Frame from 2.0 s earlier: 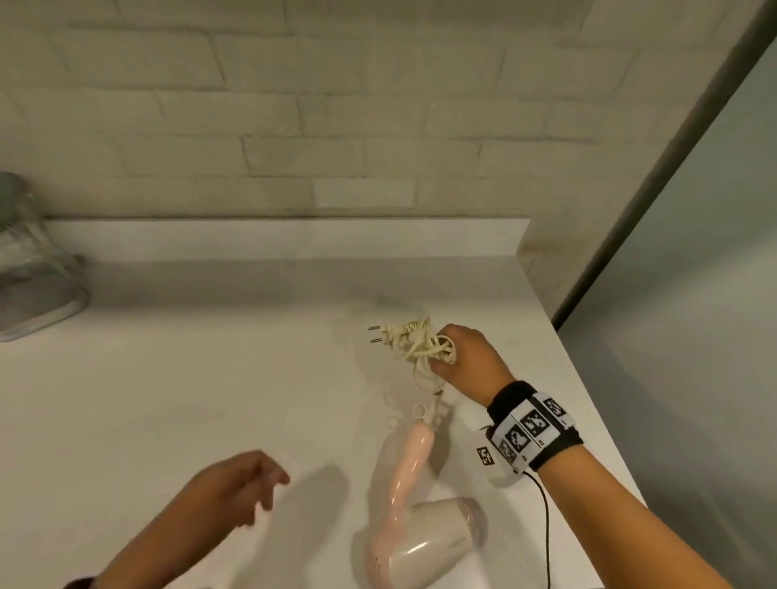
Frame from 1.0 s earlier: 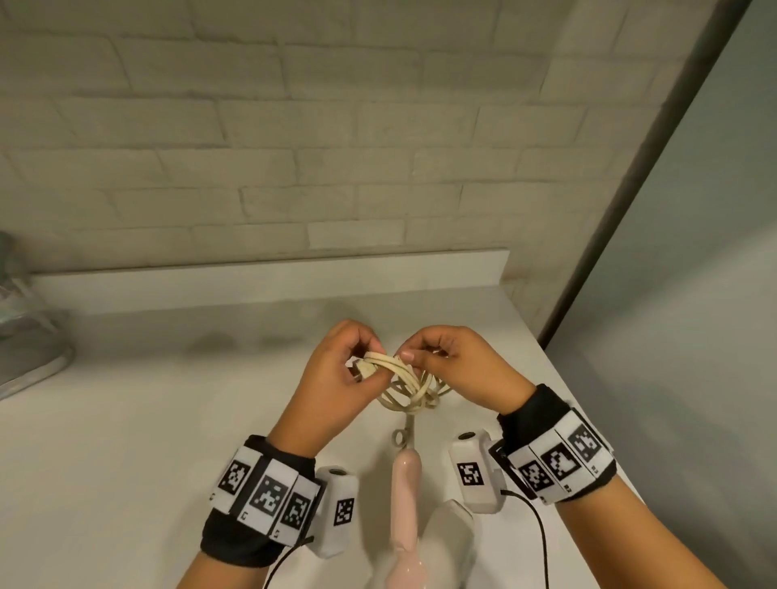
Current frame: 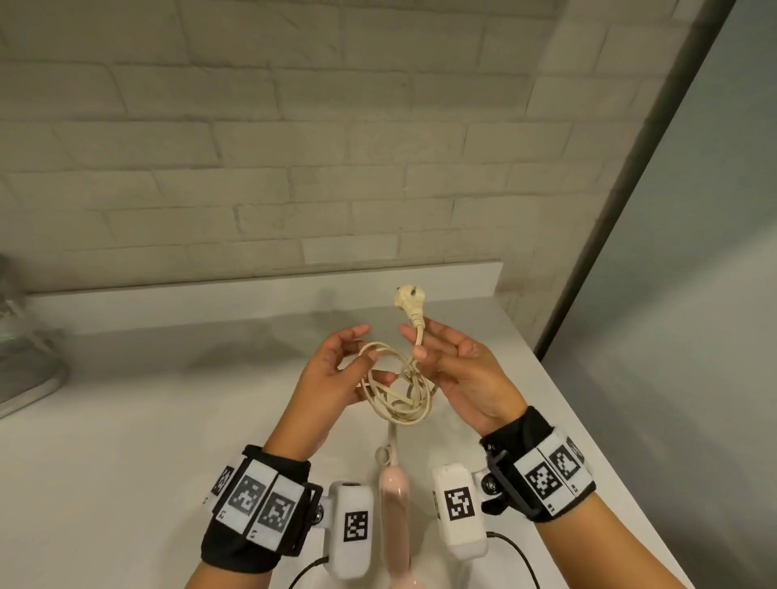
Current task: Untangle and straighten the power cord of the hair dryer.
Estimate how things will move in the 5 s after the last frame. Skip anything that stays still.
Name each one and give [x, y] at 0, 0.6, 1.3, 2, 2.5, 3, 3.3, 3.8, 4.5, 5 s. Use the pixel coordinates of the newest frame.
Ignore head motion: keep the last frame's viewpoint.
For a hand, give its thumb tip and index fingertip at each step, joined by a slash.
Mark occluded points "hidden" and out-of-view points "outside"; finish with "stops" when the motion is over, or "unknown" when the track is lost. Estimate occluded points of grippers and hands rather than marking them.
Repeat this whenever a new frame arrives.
pink and white hair dryer with cream power cord: [397, 528] [403, 526] [411, 519] [410, 521] [413, 521] [406, 523] [395, 516] [393, 522] [398, 530] [420, 533]
left hand: [375, 353]/[374, 329] [379, 338]/[399, 329] [394, 372]/[399, 338] [368, 375]/[335, 377] [375, 343]/[373, 377] [333, 343]/[335, 348] [332, 329]/[342, 334] [342, 324]/[356, 308] [363, 379]/[378, 364] [349, 388]/[363, 383]
right hand: [420, 353]/[413, 314] [401, 369]/[381, 349] [414, 374]/[401, 330] [426, 354]/[411, 324] [423, 342]/[414, 319] [461, 323]/[460, 296] [426, 374]/[400, 329] [382, 382]/[390, 381] [412, 347]/[409, 356] [427, 340]/[429, 348]

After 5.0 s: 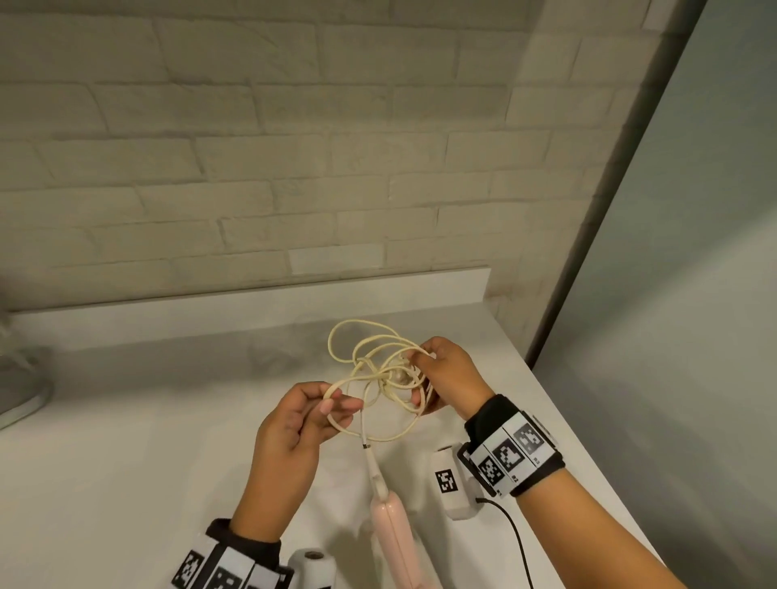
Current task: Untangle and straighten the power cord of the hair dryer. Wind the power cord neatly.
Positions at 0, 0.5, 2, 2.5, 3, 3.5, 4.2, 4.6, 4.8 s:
pink and white hair dryer with cream power cord: [399, 546] [394, 543] [356, 522] [299, 508] [284, 508] [297, 511] [269, 514] [264, 512] [265, 509]
left hand: [327, 400]/[341, 395] [306, 385]/[309, 394] [317, 361]/[333, 356] [185, 369]/[201, 365] [217, 347]/[231, 345] [257, 328]/[268, 340] [144, 316]/[166, 318] [134, 322]/[158, 321] [209, 302]/[234, 315]
right hand: [408, 349]/[411, 357] [396, 362]/[404, 369] [386, 368]/[383, 336] [499, 336]/[497, 355] [418, 386]/[404, 329] [313, 459]/[310, 430] [451, 326]/[446, 330] [496, 369]/[517, 370] [444, 346]/[462, 302]

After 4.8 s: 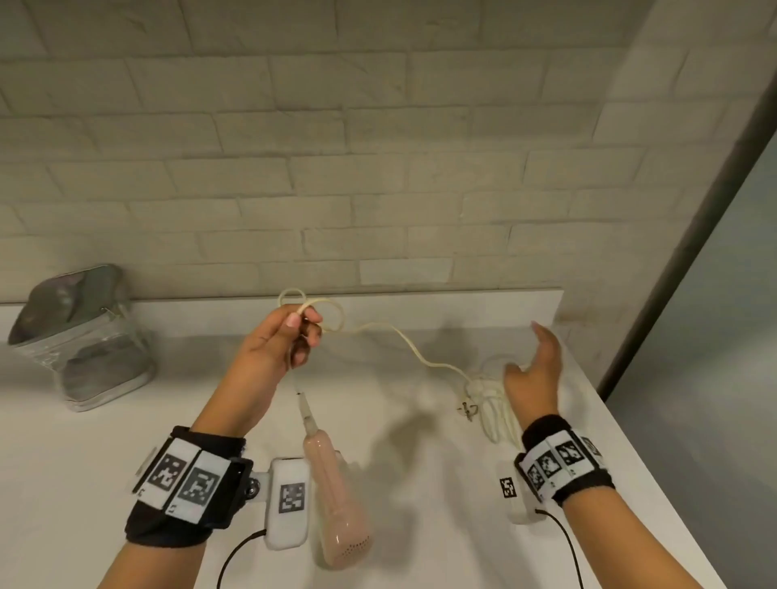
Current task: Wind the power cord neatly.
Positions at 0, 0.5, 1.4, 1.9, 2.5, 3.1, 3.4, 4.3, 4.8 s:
pink and white hair dryer with cream power cord: [336, 505] [355, 510] [363, 500] [363, 499] [366, 500] [373, 491] [365, 489] [362, 496] [380, 466]
left hand: [300, 307]/[319, 320] [339, 305]/[364, 327] [366, 332]/[377, 289] [350, 323]/[371, 293] [350, 317]/[346, 285] [356, 312]/[387, 342] [358, 318]/[377, 331] [347, 314]/[365, 314] [441, 343]/[440, 370]
right hand: [512, 368]/[534, 324] [356, 359]/[358, 359] [403, 419]/[383, 402] [430, 336]/[425, 345] [393, 437]/[401, 427] [408, 309]/[416, 328] [435, 330]/[426, 335] [390, 403]/[383, 395] [444, 342]/[451, 337]

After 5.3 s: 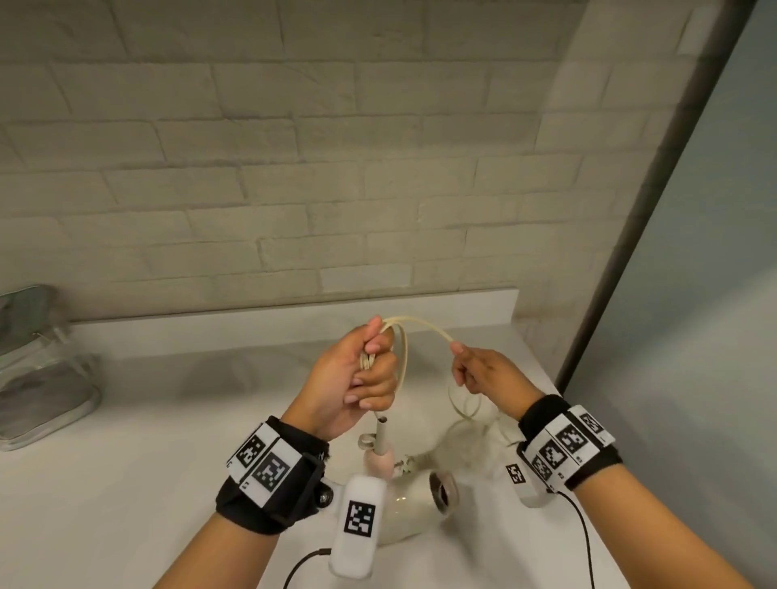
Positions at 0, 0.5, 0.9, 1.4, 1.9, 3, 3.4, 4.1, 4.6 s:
pink and white hair dryer with cream power cord: [396, 500] [418, 482] [408, 484] [384, 478] [386, 477] [375, 468] [374, 470] [382, 475] [391, 474]
left hand: [381, 315]/[374, 350] [428, 308]/[438, 326] [471, 344]/[474, 393] [377, 311]/[386, 334] [342, 301]/[358, 321] [321, 291]/[344, 309] [317, 291]/[336, 314] [346, 294]/[359, 325] [361, 298]/[360, 332]
right hand: [450, 343]/[458, 382] [448, 405]/[446, 409] [459, 378]/[461, 367] [497, 342]/[500, 357] [516, 308]/[530, 322] [537, 338]/[524, 344] [515, 349]/[505, 351] [495, 349]/[508, 306] [440, 394]/[431, 394]

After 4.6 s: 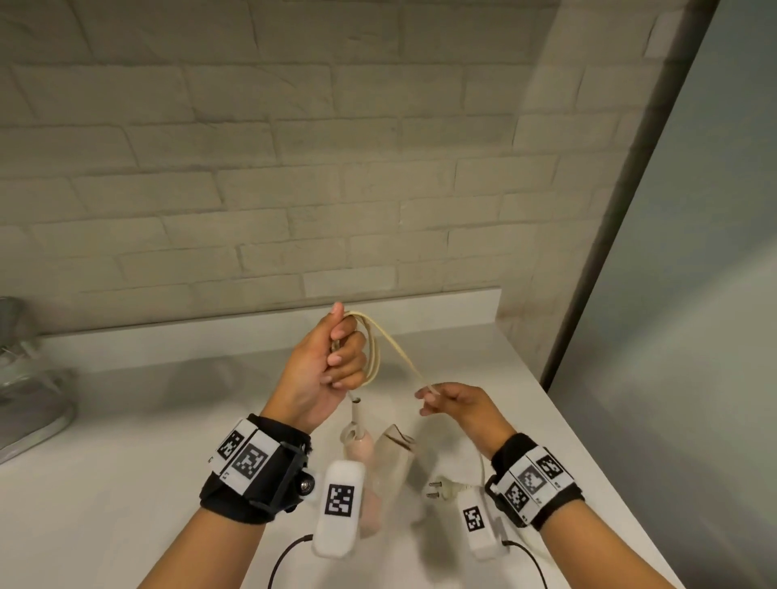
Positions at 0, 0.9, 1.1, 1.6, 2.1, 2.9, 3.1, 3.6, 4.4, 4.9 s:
pink and white hair dryer with cream power cord: [376, 480] [379, 445] [374, 453] [380, 481] [387, 464] [388, 491] [382, 492] [372, 480] [375, 474] [380, 474]
left hand: [341, 303]/[341, 338] [389, 305]/[408, 290] [401, 314]/[422, 304] [401, 330]/[393, 363] [426, 343]/[414, 379] [357, 297]/[380, 282] [389, 316]/[408, 303] [425, 363]/[440, 369] [377, 320]/[372, 287] [435, 370]/[425, 402]
right hand: [425, 396]/[416, 397] [423, 419]/[439, 426] [450, 343]/[441, 339] [457, 348]/[459, 350] [416, 337]/[406, 351] [398, 396]/[394, 416] [397, 404]/[400, 403] [455, 314]/[444, 307] [407, 431]/[408, 423] [418, 342]/[422, 341]

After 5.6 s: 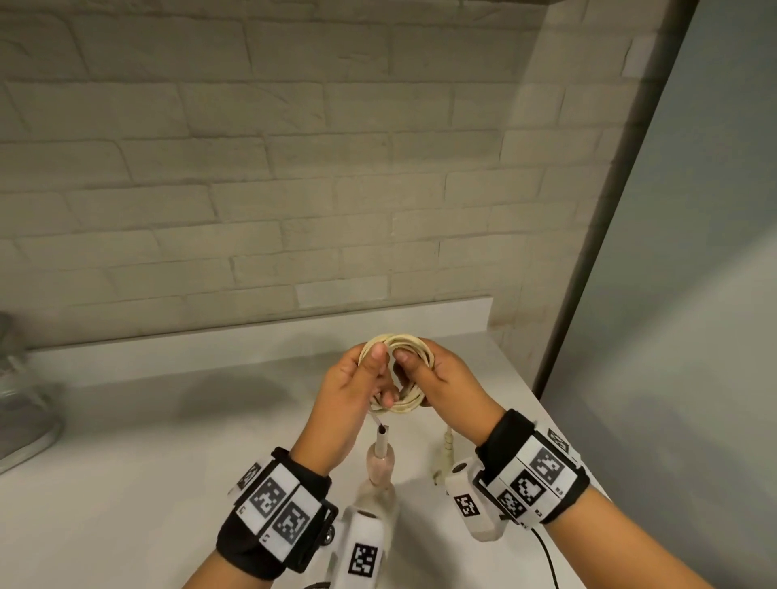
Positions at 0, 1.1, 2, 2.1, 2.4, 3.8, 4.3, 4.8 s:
pink and white hair dryer with cream power cord: [379, 495] [384, 515] [390, 513] [391, 509] [398, 497] [369, 482] [393, 476] [387, 491]
left hand: [389, 340]/[403, 365] [381, 333]/[393, 360] [380, 322]/[386, 348] [376, 319]/[386, 343] [375, 324]/[387, 337] [307, 304]/[334, 352] [376, 317]/[364, 355] [398, 322]/[385, 355]
right hand: [392, 353]/[387, 360] [461, 323]/[452, 329] [415, 323]/[377, 339] [409, 331]/[379, 334] [394, 384]/[396, 335] [478, 386]/[475, 400] [461, 362]/[444, 348] [450, 345]/[434, 343]

